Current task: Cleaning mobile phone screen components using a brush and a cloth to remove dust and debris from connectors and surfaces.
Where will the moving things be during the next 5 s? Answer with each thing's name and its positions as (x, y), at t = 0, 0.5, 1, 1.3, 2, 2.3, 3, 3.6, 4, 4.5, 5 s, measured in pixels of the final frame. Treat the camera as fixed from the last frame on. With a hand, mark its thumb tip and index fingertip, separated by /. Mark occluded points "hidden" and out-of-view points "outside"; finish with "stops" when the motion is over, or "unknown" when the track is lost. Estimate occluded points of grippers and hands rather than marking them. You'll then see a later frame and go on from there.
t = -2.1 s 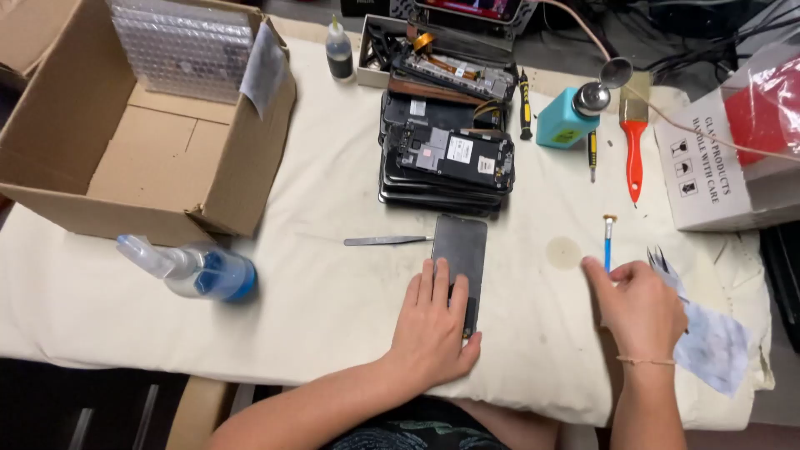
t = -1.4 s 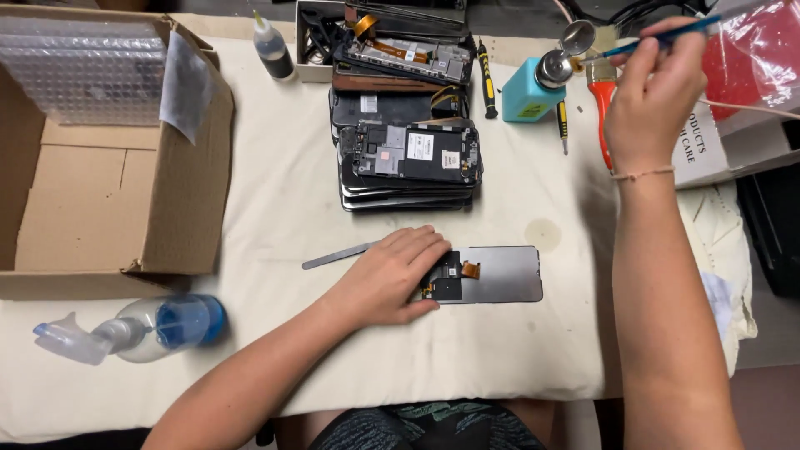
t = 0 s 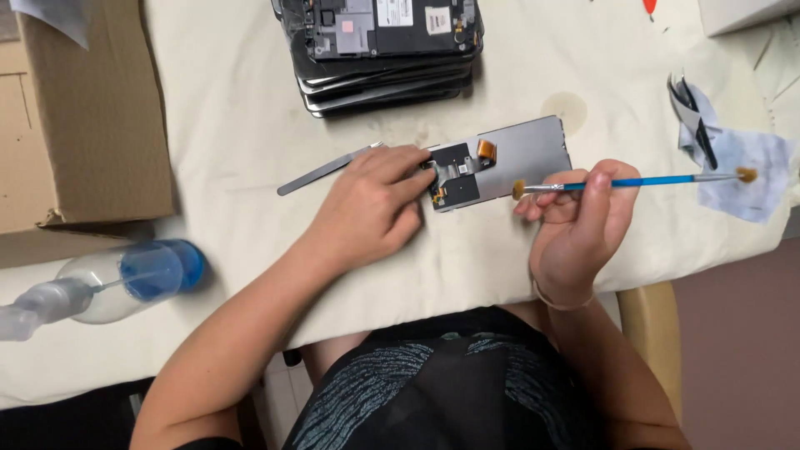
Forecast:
phone screen panel with orange flex cable: (498, 165) (485, 155) stops
blue double-ended brush: (632, 183) (513, 159) (500, 163) (520, 166) (544, 167) (559, 164) (597, 141) (576, 135) (558, 146) (578, 133) (511, 156)
left hand: (412, 204)/(436, 173) (401, 214)/(431, 184) (396, 218)/(429, 192) (395, 216)/(429, 188) (397, 216)/(428, 184) (395, 214)/(426, 183) (422, 222)/(448, 175) (502, 227)/(493, 168) (503, 225)/(499, 168) (503, 239)/(500, 178) (404, 202)/(420, 183)
right hand: (612, 175)/(597, 169) (469, 158)/(467, 165) (460, 157)/(458, 165) (473, 158)/(473, 165) (508, 160)/(496, 165) (523, 160)/(508, 161) (555, 143)/(543, 149) (519, 142)/(519, 148) (510, 144)/(511, 150) (516, 142)/(508, 152) (454, 154)/(449, 162)

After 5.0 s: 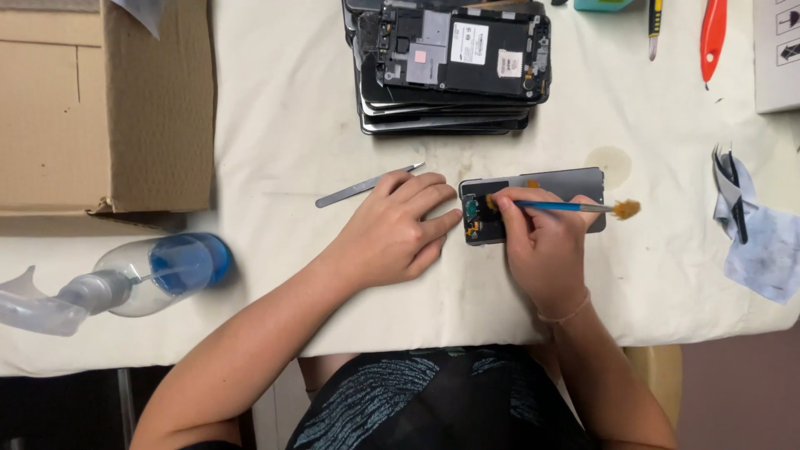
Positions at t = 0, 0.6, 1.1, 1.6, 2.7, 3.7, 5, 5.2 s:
phone screen panel with orange flex cable: (532, 204) (532, 196) (532, 200) (534, 203) (544, 206) (539, 217) (515, 213) (511, 215)
blue double-ended brush: (560, 206) (539, 206) (542, 204) (556, 195) (661, 183) (699, 216) (499, 212) (508, 206)
left hand: (444, 233)/(461, 215) (441, 245)/(468, 214) (441, 248)/(468, 215) (442, 250)/(468, 214) (515, 209)/(520, 189) (420, 232)/(430, 221) (356, 241)/(357, 225) (357, 242)/(355, 226)
right hand: (502, 194)/(494, 200) (481, 195)/(477, 201) (488, 203)/(484, 210) (508, 199)/(506, 204) (589, 180)/(575, 187) (621, 186)/(607, 186) (438, 207)/(440, 224) (447, 199)/(445, 213)

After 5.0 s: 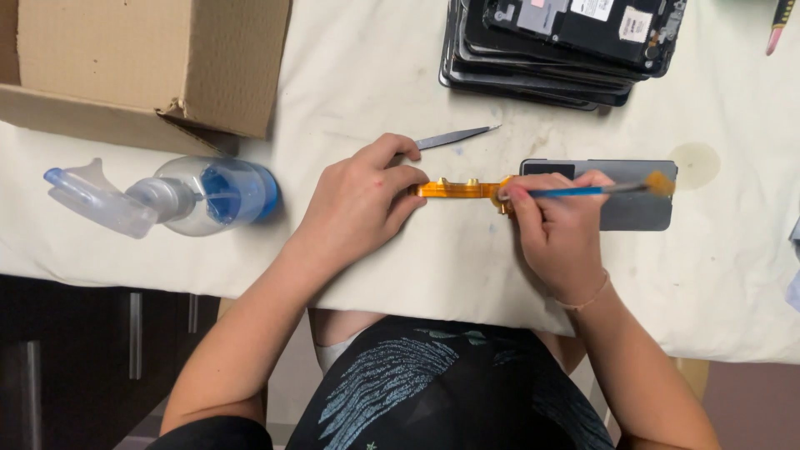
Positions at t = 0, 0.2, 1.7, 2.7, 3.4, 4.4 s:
phone screen panel with orange flex cable: (600, 195) (596, 196) (582, 192) (580, 194) (579, 195) (610, 190)
blue double-ended brush: (581, 191) (595, 186) (554, 186) (478, 184) (514, 180) (621, 156)
left hand: (416, 199)/(420, 182) (417, 200)/(418, 182) (377, 221)/(409, 187) (376, 218)/(407, 193) (378, 217)/(411, 186) (383, 214)/(413, 188)
right hand: (514, 176)/(508, 195) (525, 169)/(516, 184) (459, 173)/(453, 179) (412, 178)/(411, 194) (442, 176)/(439, 186) (535, 161)/(518, 181)

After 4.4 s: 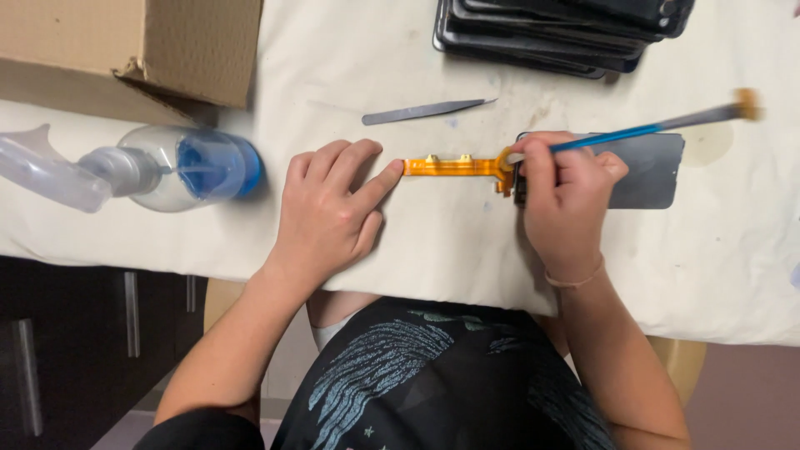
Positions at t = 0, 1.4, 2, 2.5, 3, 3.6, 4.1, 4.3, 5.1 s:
phone screen panel with orange flex cable: (610, 169) (584, 174) (582, 171) (598, 171) (606, 170) (603, 169) (595, 162) (593, 157) (589, 156)
blue double-ended brush: (625, 132) (514, 147) (538, 160) (751, 190) (748, 211) stops
pale blue cleaning cloth: (799, 281) (799, 281) (799, 281) (799, 281) outside (739, 253) (454, 158) (491, 161) (424, 151)
right hand: (532, 137)/(514, 159) (447, 153)/(435, 162) (472, 156)/(468, 164) (698, 223)/(703, 247) outside (747, 241)/(759, 233) (475, 192)/(446, 172) (500, 200)/(468, 184) (432, 192)/(411, 183)

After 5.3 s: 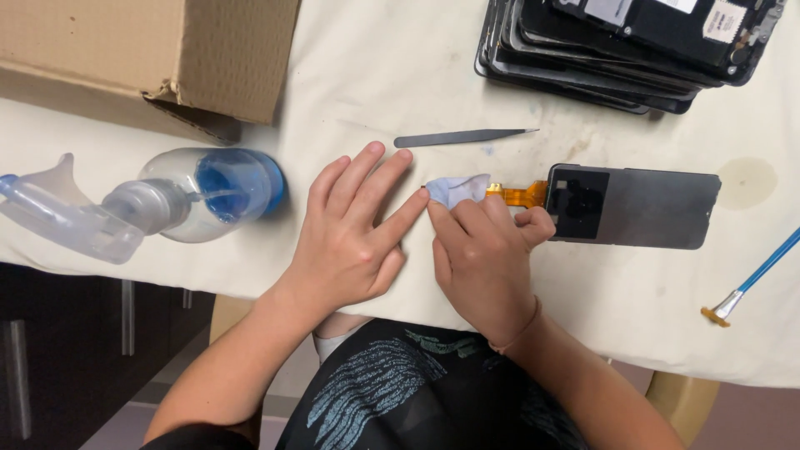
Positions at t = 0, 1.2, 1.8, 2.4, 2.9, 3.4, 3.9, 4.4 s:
phone screen panel with orange flex cable: (631, 206) (650, 223) (651, 224) (655, 219) (655, 220) (661, 228) (656, 226) (655, 223)
pale blue cleaning cloth: (456, 190) (469, 233) (468, 232) (566, 215) (564, 225) (485, 225) (473, 228) (544, 220)
right hand: (456, 223)/(429, 211) (468, 219)/(436, 208) (464, 215)/(436, 208) (560, 217)/(524, 193) (546, 225)/(518, 201) (473, 227)/(449, 202) (472, 230)/(440, 205) (520, 221)/(502, 193)

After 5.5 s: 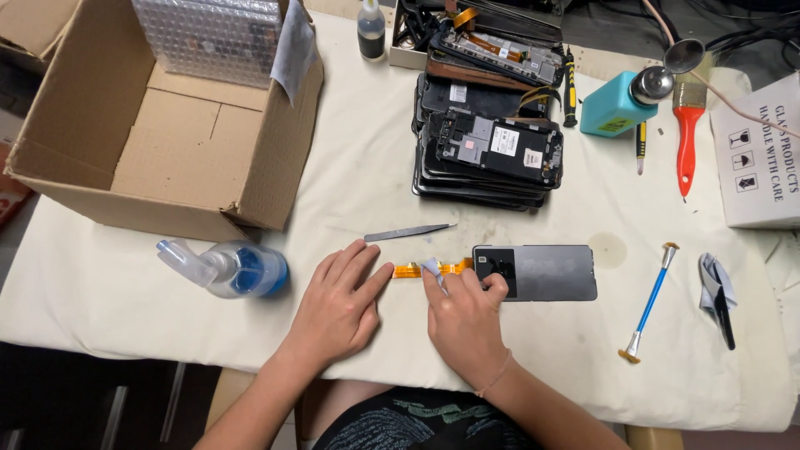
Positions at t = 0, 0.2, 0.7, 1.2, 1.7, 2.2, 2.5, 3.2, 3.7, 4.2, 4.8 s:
phone screen panel with orange flex cable: (534, 273) (533, 274) (535, 273) (535, 275) (534, 275) (532, 275) (532, 274) (525, 280) (530, 280) (529, 279) (528, 310)
blue double-ended brush: (649, 304) (649, 304) (649, 304) (649, 304) (649, 304) (649, 304) (649, 304) (649, 304) (642, 303) (744, 198) (748, 62)
pale blue cleaning cloth: (434, 269) (416, 267) (432, 264) (455, 264) (453, 264) (418, 269) (460, 286) (604, 306) (731, 326) (731, 326) hidden
left hand: (370, 302)/(390, 267) (371, 304)/(395, 268) (372, 304)/(393, 271) (371, 297)/(396, 271) (369, 296)/(393, 273) (368, 296)/(393, 273) (365, 300)/(385, 275) (395, 298)/(404, 267) (479, 313)/(497, 284) (466, 318)/(498, 285) (474, 339)/(512, 308)
right hand: (441, 292)/(423, 272) (426, 291)/(405, 268) (440, 288)/(420, 270) (465, 286)/(446, 275) (464, 295)/(445, 283) (430, 305)/(414, 285) (491, 311)/(465, 287) (622, 313)/(612, 289) (629, 312)/(643, 344) (688, 193)/(688, 192) (712, 69)/(706, 66)

